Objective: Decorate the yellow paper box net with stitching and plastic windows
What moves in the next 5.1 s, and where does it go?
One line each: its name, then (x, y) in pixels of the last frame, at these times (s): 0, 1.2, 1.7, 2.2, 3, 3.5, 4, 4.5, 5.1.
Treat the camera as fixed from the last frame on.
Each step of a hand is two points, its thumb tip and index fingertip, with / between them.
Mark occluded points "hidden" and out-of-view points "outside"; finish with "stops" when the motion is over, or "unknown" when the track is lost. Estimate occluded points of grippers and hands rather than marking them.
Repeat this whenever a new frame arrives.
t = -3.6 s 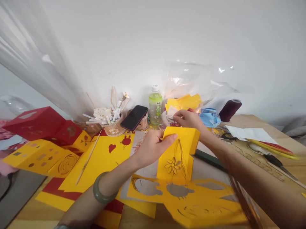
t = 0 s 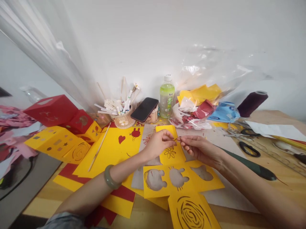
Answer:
length of dark maroon thread: (176, 139) (173, 138) (175, 139) (178, 144) (179, 145) (179, 146) (175, 143) (173, 144) (174, 147)
left hand: (175, 143)/(172, 139) (170, 137)/(169, 137) (162, 134)/(171, 132) (157, 141)/(170, 137) (171, 136)/(171, 137) (176, 139)/(172, 139) (175, 137)/(171, 136) (176, 137)/(174, 151) (180, 148)/(179, 157)
right hand: (178, 140)/(176, 140) (179, 137)/(176, 142) (184, 142)/(185, 149) (190, 151)/(192, 159) (189, 150)/(191, 157) (186, 152)/(185, 156) (176, 148)/(170, 148) (173, 151)/(174, 157) (180, 143)/(180, 152)

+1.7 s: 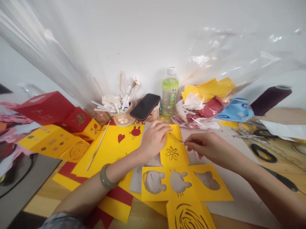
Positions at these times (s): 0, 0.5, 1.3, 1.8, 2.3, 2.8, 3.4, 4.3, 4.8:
length of dark maroon thread: (178, 140) (181, 145) (182, 147) (182, 149) (178, 145) (174, 146) (176, 149) (176, 143) (179, 169)
left hand: (164, 134)/(173, 132) (158, 141)/(172, 137) (173, 137)/(173, 138) (179, 141)/(174, 141) (178, 139)/(173, 137) (178, 138)/(176, 154) (183, 151)/(182, 161) (164, 135)/(165, 125) (167, 149)/(173, 150)
right hand: (187, 144)/(188, 152) (194, 154)/(196, 163) (193, 154)/(195, 161) (189, 156)/(189, 160) (178, 152)/(172, 150) (175, 154)/(176, 161) (183, 145)/(183, 155) (172, 151)/(175, 160) (172, 153)/(174, 158)

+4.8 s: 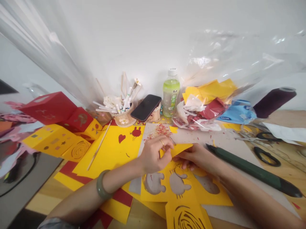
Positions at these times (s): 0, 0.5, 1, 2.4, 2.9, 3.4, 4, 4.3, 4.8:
length of dark maroon thread: (179, 170) (176, 148) (176, 146) (173, 139) (175, 139) (175, 139) (178, 139) (178, 135) (174, 139)
left hand: (168, 150)/(173, 152) (171, 151)/(174, 157) (178, 145)/(179, 147) (171, 142)/(174, 142) (173, 140)/(175, 139) (172, 135)/(172, 135) (174, 141)/(176, 140) (173, 140)/(174, 140) (173, 139)/(173, 140)
right hand: (173, 154)/(174, 159) (174, 152)/(177, 160) (175, 151)/(175, 157) (187, 153)/(172, 139) (179, 144)/(173, 147) (178, 143)/(175, 139) (186, 139)/(182, 138) (187, 132)/(187, 128) (175, 141)/(173, 142)

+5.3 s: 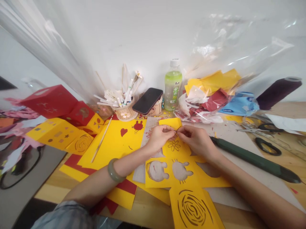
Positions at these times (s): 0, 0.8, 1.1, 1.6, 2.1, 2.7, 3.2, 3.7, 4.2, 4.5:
right hand: (179, 134)/(177, 137) (179, 132)/(176, 133) (181, 133)/(177, 136) (181, 133)/(177, 135) (182, 134)/(178, 136) (181, 133)/(177, 133) (183, 128)/(178, 129) (185, 125)/(183, 127) (189, 124)/(186, 117) (179, 132)/(172, 126)

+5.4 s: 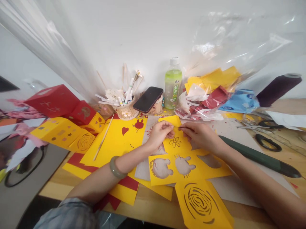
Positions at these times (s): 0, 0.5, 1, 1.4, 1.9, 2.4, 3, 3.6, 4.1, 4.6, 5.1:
right hand: (182, 128)/(180, 133) (192, 124)/(182, 116) (182, 128)/(176, 128) (181, 126)/(183, 135) (179, 129)/(173, 127) (176, 132)/(173, 127) (176, 129)/(175, 128) (181, 129)/(179, 126) (182, 124)/(182, 120) (179, 130)/(176, 133) (179, 129)/(177, 132)

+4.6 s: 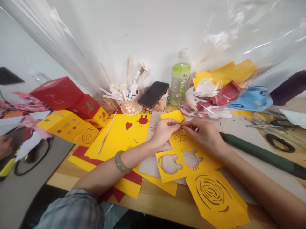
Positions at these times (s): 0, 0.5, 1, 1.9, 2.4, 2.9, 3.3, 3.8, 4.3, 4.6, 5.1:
length of dark maroon thread: (183, 124) (184, 124) (183, 123) (183, 124) (183, 124) (183, 122) (182, 121) (182, 124) (186, 122) (191, 117) (182, 127)
left hand: (181, 126)/(182, 126) (182, 126)/(183, 126) (182, 126)/(183, 123) (183, 127)/(184, 125) (183, 127)/(184, 125) (185, 127)/(182, 124) (182, 126)/(184, 124) (182, 126)/(185, 125) (183, 127)/(185, 127) (184, 123)/(186, 119) (170, 125)/(164, 111)
right hand: (185, 126)/(182, 129) (185, 126)/(183, 129) (186, 126)/(183, 126) (187, 126)/(184, 128) (187, 126)/(185, 129) (189, 123)/(185, 125) (191, 119)/(186, 117) (181, 126)/(179, 126) (190, 115)/(189, 119) (201, 110)/(196, 111) (197, 117)/(193, 116)

